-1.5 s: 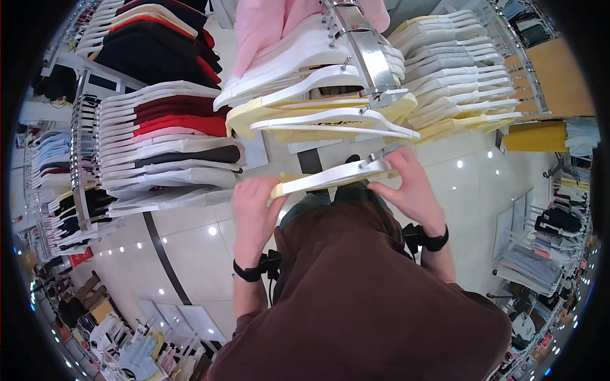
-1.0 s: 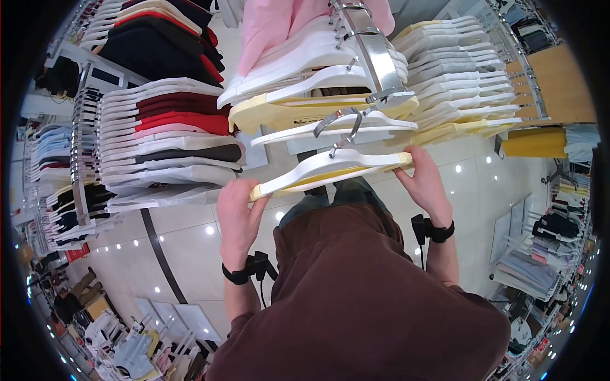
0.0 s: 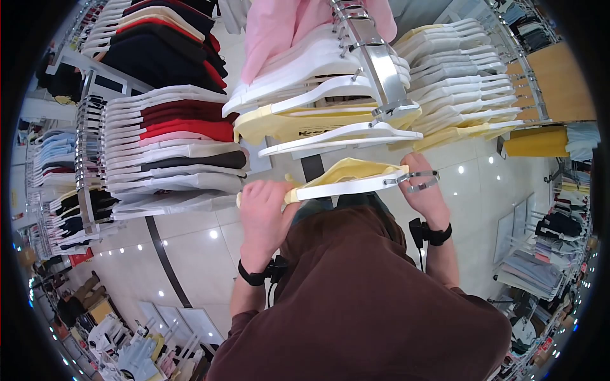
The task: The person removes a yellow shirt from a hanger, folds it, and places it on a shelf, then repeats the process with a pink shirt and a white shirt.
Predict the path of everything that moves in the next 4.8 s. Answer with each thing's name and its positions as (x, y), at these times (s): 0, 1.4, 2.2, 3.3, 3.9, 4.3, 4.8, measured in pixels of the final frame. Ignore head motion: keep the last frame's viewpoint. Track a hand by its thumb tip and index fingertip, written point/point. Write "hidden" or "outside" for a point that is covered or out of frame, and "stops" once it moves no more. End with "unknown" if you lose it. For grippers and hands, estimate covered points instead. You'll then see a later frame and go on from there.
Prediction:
pale yellow printed T-shirt: (343, 170) (400, 161) (327, 145) (348, 160) stops
white hanger: (353, 185) (405, 140) (322, 112) (351, 111) stops
white hanger: (345, 133) (359, 163) (359, 155) (346, 130) (338, 112) stops
left hand: (300, 198)/(292, 190) (300, 170)/(308, 161) (291, 178)/(292, 167) (283, 168)/(265, 154) (325, 293)/(319, 296) (328, 242)/(323, 236) (335, 251)/(329, 246)
right hand: (400, 176)/(406, 168) (447, 159)/(452, 153) (391, 136)/(396, 123) (461, 149)/(460, 140) (430, 240)/(432, 245) (412, 226)/(412, 227) (380, 215)/(383, 212)

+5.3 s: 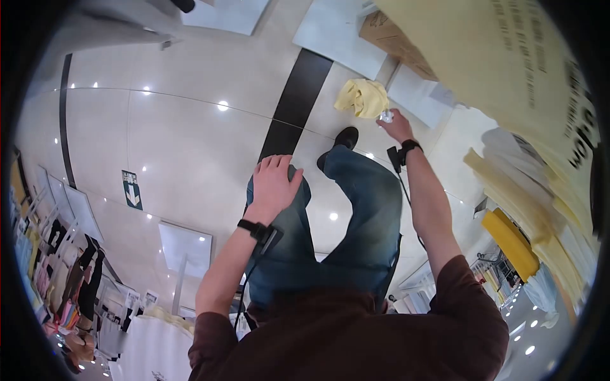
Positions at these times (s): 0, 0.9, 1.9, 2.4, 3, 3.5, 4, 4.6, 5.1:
pale yellow printed T-shirt: (362, 98) (359, 98) outside outside outside outside hidden hidden hidden
left hand: (299, 172)/(289, 157) (305, 167)/(301, 153) outside/(236, 350) outside outside unknown
right hand: (376, 122)/(390, 110) (365, 98)/(374, 94) outside outside outside/(491, 379) (515, 365)/(517, 353) unknown

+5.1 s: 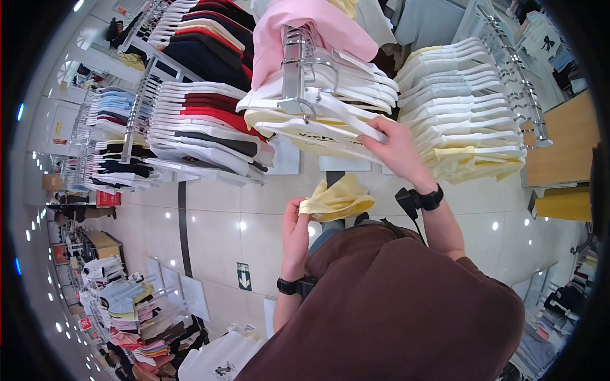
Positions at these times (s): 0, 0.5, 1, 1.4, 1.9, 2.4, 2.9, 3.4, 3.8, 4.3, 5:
pale yellow printed T-shirt: (337, 200) (322, 202) (328, 205) (350, 208) (335, 225) (331, 210) (339, 196) (359, 205) (359, 198) (357, 204) (351, 211)
white hanger: (329, 110) (433, 131) (518, 158) (438, 143) (382, 161) (379, 188) (376, 200) (375, 198) (374, 205) (376, 209) (352, 221)
left hand: (305, 206)/(308, 201) (300, 198)/(302, 191) (299, 201)/(307, 192) (327, 209)/(335, 196) (290, 239)/(299, 203) (257, 205)/(264, 198) (281, 197)/(281, 196) (313, 207)/(311, 198) (305, 208)/(307, 203) (308, 210)/(304, 217) (260, 217)/(266, 229)
right hand: (360, 140)/(367, 136) (448, 173)/(456, 177) (499, 189)/(473, 178) (482, 155)/(438, 173) (445, 156)/(405, 174) (417, 190)/(411, 191) (396, 205)/(409, 200) (382, 207)/(399, 200) (384, 215)/(402, 204) (383, 219)/(399, 206) (436, 203)/(432, 205)

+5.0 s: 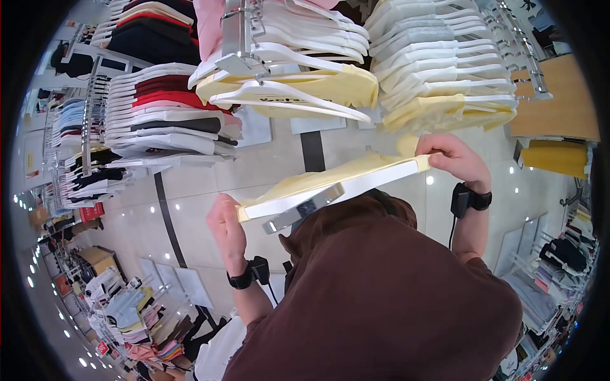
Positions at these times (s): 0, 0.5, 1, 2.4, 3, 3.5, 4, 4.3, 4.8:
pale yellow printed T-shirt: (329, 179) (322, 179) (326, 190) (338, 159) (398, 149) (402, 146) (283, 102) (263, 96) (252, 89)
white hanger: (332, 190) (331, 187) (338, 182) (349, 145) (409, 166) (401, 134) (297, 71) (275, 80) (251, 71)
white hanger: (284, 94) (284, 94) (284, 94) (284, 94) (292, 95) (260, 122) (252, 119) (237, 98) (228, 95)
left hand: (227, 201)/(238, 212) (241, 205)/(247, 213) (252, 199)/(256, 194) (261, 140)/(261, 138) (238, 107)/(231, 97) (232, 119)/(235, 114) (226, 132)/(228, 122) (188, 115)/(187, 105) (189, 92)/(190, 82)
right hand: (428, 160)/(423, 162) (421, 170)/(421, 174) (422, 179)/(419, 177) (411, 175)/(410, 162) (466, 177)/(468, 165) (468, 158)/(467, 141) (385, 88)/(377, 68) (357, 86)/(350, 72) (349, 81)/(346, 58)

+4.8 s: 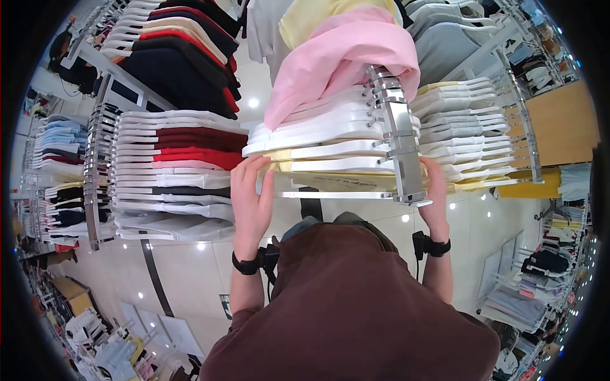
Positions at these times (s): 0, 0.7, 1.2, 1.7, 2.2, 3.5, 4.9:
pink T-shirt: (341, 57) (341, 57) (343, 59) (288, 59) (302, 74) (361, 285) (413, 260)
left hand: (269, 173)/(267, 160) (268, 161)/(265, 147) (282, 102)/(273, 91) (190, 35)/(215, 17) (202, 45)/(236, 19) (267, 357)/(264, 369) (403, 277)/(394, 250)
right hand: (419, 180)/(421, 160) (410, 151)/(411, 134) (416, 166)/(421, 147) (433, 123)/(441, 93) (400, 87)/(397, 81) (398, 258)/(385, 234) (451, 245)/(439, 233)

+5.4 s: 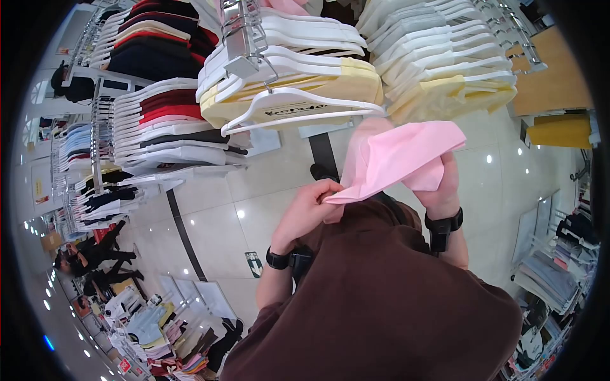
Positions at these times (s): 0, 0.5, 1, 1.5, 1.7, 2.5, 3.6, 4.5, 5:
white hanger: (291, 100) (291, 100) (291, 100) (291, 100) (291, 100) (291, 100) (291, 100) (253, 101) (256, 94)
pink T-shirt: (396, 160) (370, 189) (329, 195) (350, 193) (349, 191) (343, 167) (349, 181) (285, 193) (277, 196)
left hand: (339, 201)/(345, 192) (305, 170)/(312, 160) (326, 194)/(328, 183) (355, 214)/(344, 191) (349, 214)/(343, 191) (278, 177)/(282, 170) (310, 191)/(308, 181) (256, 197)/(258, 190) (248, 199)/(244, 202)
right hand: (443, 140)/(415, 126) (407, 183)/(407, 191) (360, 212)/(348, 187) (349, 218)/(338, 213) (355, 201)/(344, 203) (433, 138)/(434, 148) (383, 178)/(375, 189) (316, 106)/(312, 80) (320, 102)/(327, 103)

